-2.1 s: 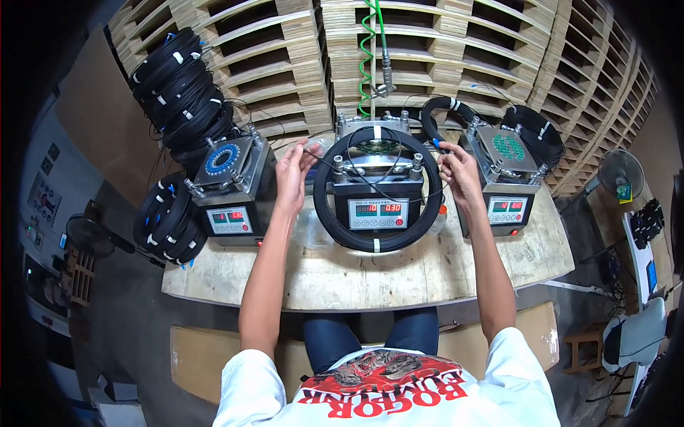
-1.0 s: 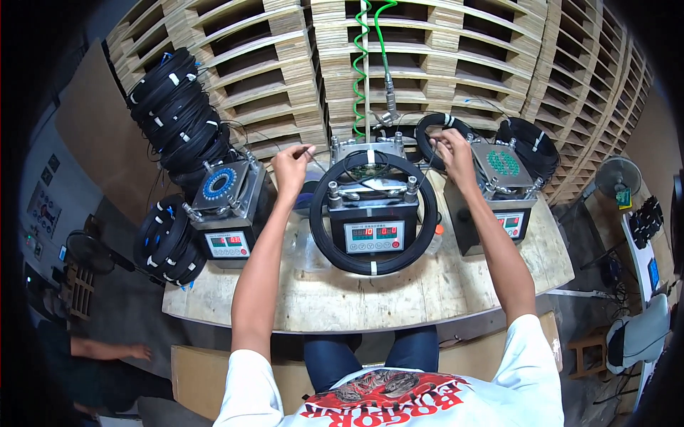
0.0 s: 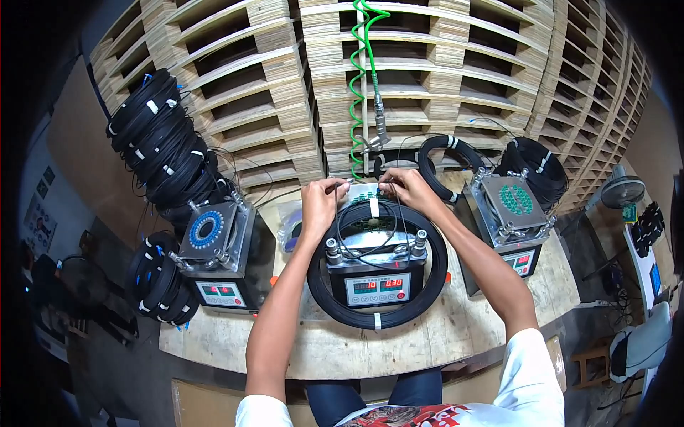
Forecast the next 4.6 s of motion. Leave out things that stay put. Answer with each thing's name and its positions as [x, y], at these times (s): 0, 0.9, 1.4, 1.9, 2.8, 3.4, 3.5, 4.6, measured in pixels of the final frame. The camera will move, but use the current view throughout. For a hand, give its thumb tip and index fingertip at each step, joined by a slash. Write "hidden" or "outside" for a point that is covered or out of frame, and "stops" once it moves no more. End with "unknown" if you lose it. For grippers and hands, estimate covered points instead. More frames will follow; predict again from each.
left hand: [347, 185]/[344, 183] [343, 185]/[336, 181] [353, 180]/[349, 181] [370, 187]/[360, 184] [368, 193]/[362, 185] [368, 171]/[375, 169] [366, 172]/[368, 173] [373, 179]/[380, 183]
right hand: [381, 186]/[382, 184] [385, 189]/[380, 186] [383, 190]/[378, 187] [380, 191]/[377, 185] [383, 190]/[375, 179] [384, 175]/[396, 166] [379, 174]/[393, 163] [404, 171]/[400, 163]

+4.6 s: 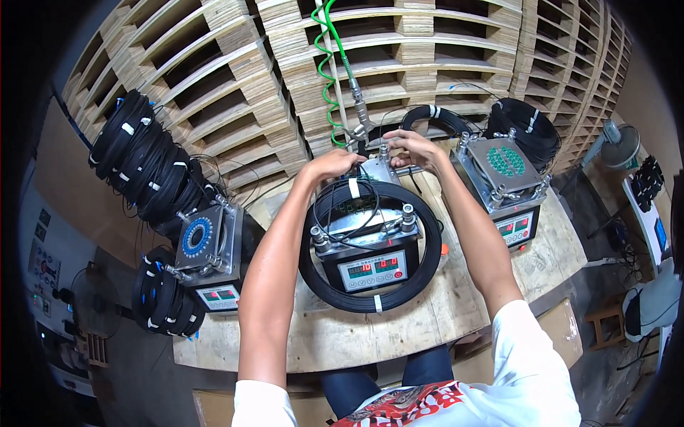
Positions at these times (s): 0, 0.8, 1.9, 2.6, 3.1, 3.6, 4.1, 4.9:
coiled black cable with white tape and connector ends: [354, 189] [366, 186] [380, 179] [364, 181] [362, 181] [360, 180] [365, 182] [357, 184]
left hand: [361, 159]/[370, 162] [369, 155]/[370, 161] [317, 151]/[317, 159] [305, 171]/[303, 167] [353, 241]/[335, 234] [316, 236]/[311, 236] [317, 239]/[312, 238] [310, 235]/[303, 217]
right hand: [393, 146]/[388, 140] [396, 142]/[392, 140] [411, 183]/[410, 176] [407, 183]/[407, 181] [406, 181]/[407, 179] [405, 182]/[407, 179] [398, 197]/[412, 177] [429, 221]/[431, 217]

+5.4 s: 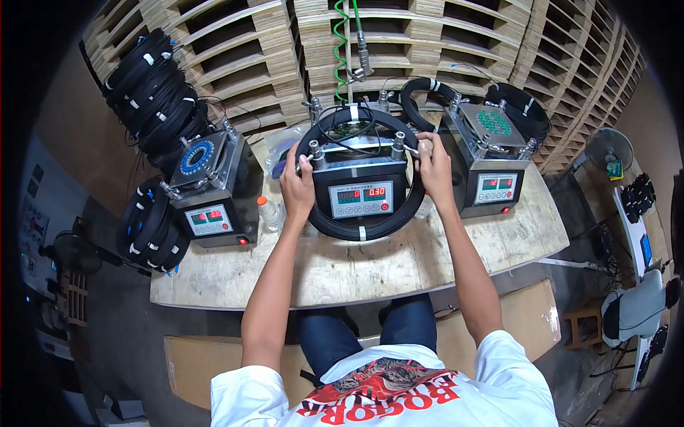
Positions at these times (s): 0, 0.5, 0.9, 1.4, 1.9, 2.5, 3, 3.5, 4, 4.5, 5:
left hand: [303, 157]/[297, 144] [303, 157]/[296, 145] [303, 156]/[296, 145] [303, 156]/[297, 146] [312, 151]/[303, 128] [352, 148]/[352, 133] [320, 119]/[319, 118] [292, 138]/[289, 126] [305, 163]/[302, 162] [301, 109]/[302, 121] [303, 103]/[309, 109]
right hand: [418, 142]/[418, 138] [414, 148]/[418, 150] [382, 205]/[381, 184] [380, 207]/[381, 192] [381, 171]/[386, 153] [362, 139]/[373, 128] [369, 140]/[377, 128] [406, 124]/[405, 111] [407, 148]/[414, 151] [408, 98]/[408, 105] [390, 97]/[386, 98]

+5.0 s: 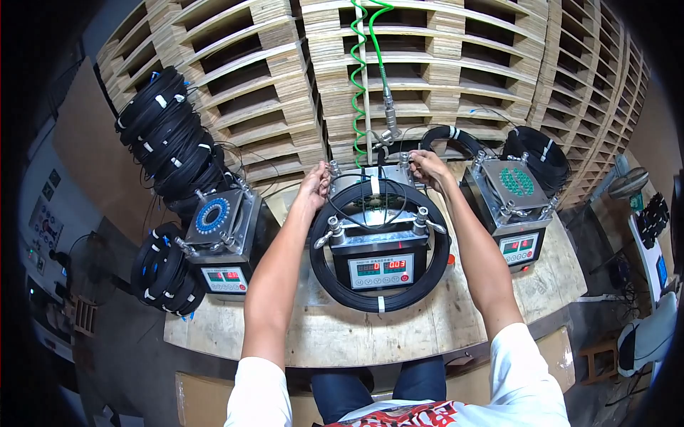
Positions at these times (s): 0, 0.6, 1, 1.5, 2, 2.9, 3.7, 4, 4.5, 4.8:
left hand: [321, 159]/[327, 165] [352, 161]/[346, 164] [338, 166]/[323, 153] [350, 161]/[324, 158] [343, 163]/[329, 157] [350, 165]/[327, 160] [341, 168]/[336, 170] [342, 168]/[338, 167] [342, 171]/[338, 172] [339, 170]/[338, 173]
right hand: [410, 153]/[407, 154] [397, 150]/[405, 142] [395, 149]/[400, 150] [405, 155]/[409, 159] [398, 156]/[407, 155] stops

